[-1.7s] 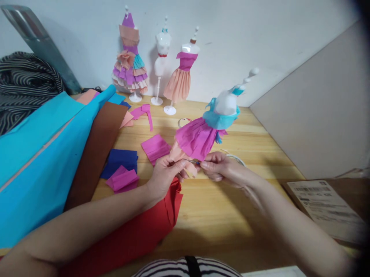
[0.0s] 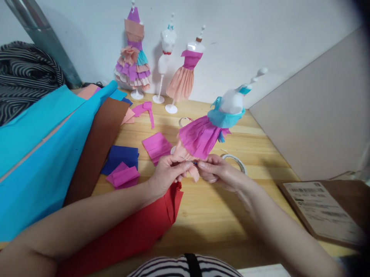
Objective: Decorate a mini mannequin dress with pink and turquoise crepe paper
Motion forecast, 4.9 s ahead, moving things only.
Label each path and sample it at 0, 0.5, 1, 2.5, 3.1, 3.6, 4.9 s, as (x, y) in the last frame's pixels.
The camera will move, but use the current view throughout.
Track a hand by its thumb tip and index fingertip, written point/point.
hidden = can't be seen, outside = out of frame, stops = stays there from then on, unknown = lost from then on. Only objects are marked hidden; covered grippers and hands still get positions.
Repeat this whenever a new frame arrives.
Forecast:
mini mannequin in turquoise, pink and peach dress: (208, 129) (208, 129) (208, 129) (197, 128) stops
blue thread snips: (195, 162) (194, 162) (193, 161) (205, 162) (218, 162) (221, 158) (216, 154)
peach crepe paper trimming strip: (193, 172) (193, 172) (192, 173) (179, 167) (192, 180) (192, 177) (185, 174)
left hand: (192, 162)/(192, 169) (192, 163)/(191, 169) (192, 163)/(192, 169) (180, 158)/(179, 154) (203, 167)/(193, 165) (204, 160)/(192, 161) (194, 161)/(188, 161)
right hand: (198, 164)/(208, 172) (197, 162)/(207, 172) (196, 163)/(207, 172) (210, 165)/(203, 170) (220, 166)/(224, 172) (210, 149)/(208, 153) (203, 153)/(203, 156)

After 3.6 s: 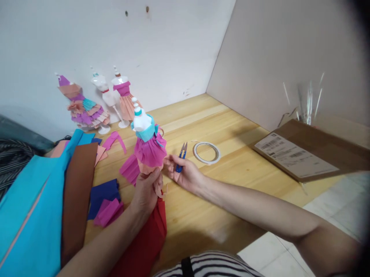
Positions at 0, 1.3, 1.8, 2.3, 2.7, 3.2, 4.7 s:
blue thread snips: (182, 158) (173, 157) (183, 156) (173, 171) (165, 183) (159, 187) (147, 185)
peach crepe paper trimming strip: (158, 189) (155, 188) (151, 195) (145, 199) stops
left hand: (161, 169)/(156, 173) (158, 172)/(154, 175) (151, 185)/(148, 176) (143, 171)/(146, 176) (138, 174)/(146, 180) (137, 173)/(144, 181) (140, 174)/(144, 183)
right hand: (170, 155)/(169, 159) (161, 163)/(166, 164) (168, 161)/(170, 158) unknown

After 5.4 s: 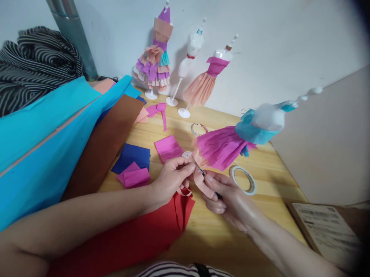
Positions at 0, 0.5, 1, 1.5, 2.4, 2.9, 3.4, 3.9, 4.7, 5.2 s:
blue thread snips: (203, 175) (204, 176) (208, 180) (205, 174) (206, 174) (205, 179) (210, 187) (211, 188) (211, 190) (214, 183)
peach crepe paper trimming strip: (190, 185) (190, 185) (187, 184) (184, 185) stops
right hand: (204, 176)/(205, 185) (205, 179)/(204, 187) (210, 183)/(207, 189) (206, 174)/(202, 179) (210, 175)/(205, 183) (208, 182)/(204, 189) (214, 190)/(208, 197) (215, 191)/(208, 197) (213, 191)/(207, 198) (217, 186)/(208, 191)

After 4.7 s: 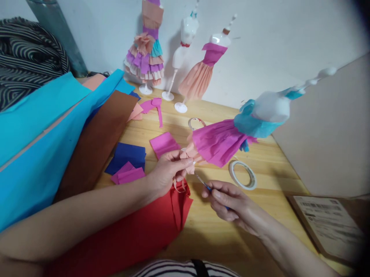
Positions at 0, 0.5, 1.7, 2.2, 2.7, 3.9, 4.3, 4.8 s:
mini mannequin in turquoise, pink and peach dress: (232, 135) (232, 135) (233, 135) (234, 136) (233, 135) (228, 135) (223, 135) (219, 134)
blue thread snips: (208, 188) (211, 181) (203, 172) (201, 171) (201, 172) (221, 184) (209, 179) (210, 167)
peach crepe paper trimming strip: (179, 185) (179, 185) (179, 186) (179, 186) (179, 186) (176, 182) (171, 181) (170, 181)
left hand: (196, 159)/(187, 165) (196, 162)/(190, 168) (197, 163)/(194, 169) (197, 165)/(191, 170) (198, 163)/(191, 171) (186, 162)/(185, 163) (177, 158)/(179, 154) (181, 153)/(176, 154)
right hand: (211, 190)/(205, 197) (214, 184)/(205, 189) (205, 173)/(200, 180) (204, 174)/(198, 180) (204, 172)/(196, 180) (203, 183)/(212, 189) (205, 167)/(200, 166) (190, 154)/(188, 150)

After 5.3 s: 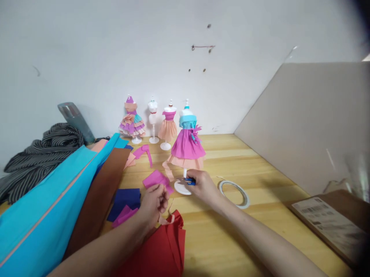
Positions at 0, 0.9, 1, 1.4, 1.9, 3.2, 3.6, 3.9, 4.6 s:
mini mannequin in turquoise, pink and peach dress: (187, 142) (205, 135) (209, 132) (213, 132) (198, 144) (196, 145) (189, 141) (192, 141) (182, 143)
blue thread snips: (189, 181) (207, 177) (208, 176) (210, 171) (198, 177) (216, 184) (220, 181) (214, 174) (221, 174)
left hand: (168, 182)/(164, 192) (163, 173)/(164, 194) (166, 174)/(166, 191) (179, 168)/(181, 175) (186, 174)/(182, 175) (191, 185)/(187, 193) (186, 180)/(183, 186) (187, 180)/(182, 187) (187, 182)/(186, 187)
right hand: (183, 180)/(189, 187) (196, 183)/(198, 191) (198, 182)/(197, 190) (198, 177)/(193, 185) (189, 179)/(186, 183) (212, 190)/(209, 193) (224, 180)/(222, 188) (218, 175)/(219, 186) (199, 187)/(201, 183)

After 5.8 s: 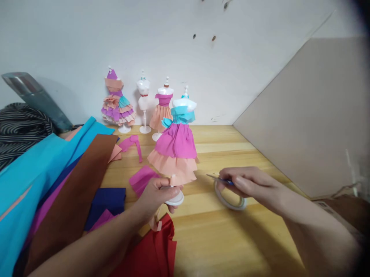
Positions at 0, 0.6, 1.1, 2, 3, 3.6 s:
mini mannequin in turquoise, pink and peach dress: (178, 142) (186, 146) (179, 143) (186, 147) (190, 151) (191, 152)
blue thread snips: (223, 181) (213, 185) (218, 185) (213, 182) (207, 188) (205, 187)
left hand: (181, 189)/(180, 195) (184, 193)/(178, 202) (181, 189)/(179, 196) (184, 192)/(177, 201) stops
right hand: (230, 178)/(227, 194) (216, 180)/(218, 196) (215, 190)/(227, 198) (214, 183)/(211, 191) (205, 189)/(218, 203) (205, 188)/(219, 201)

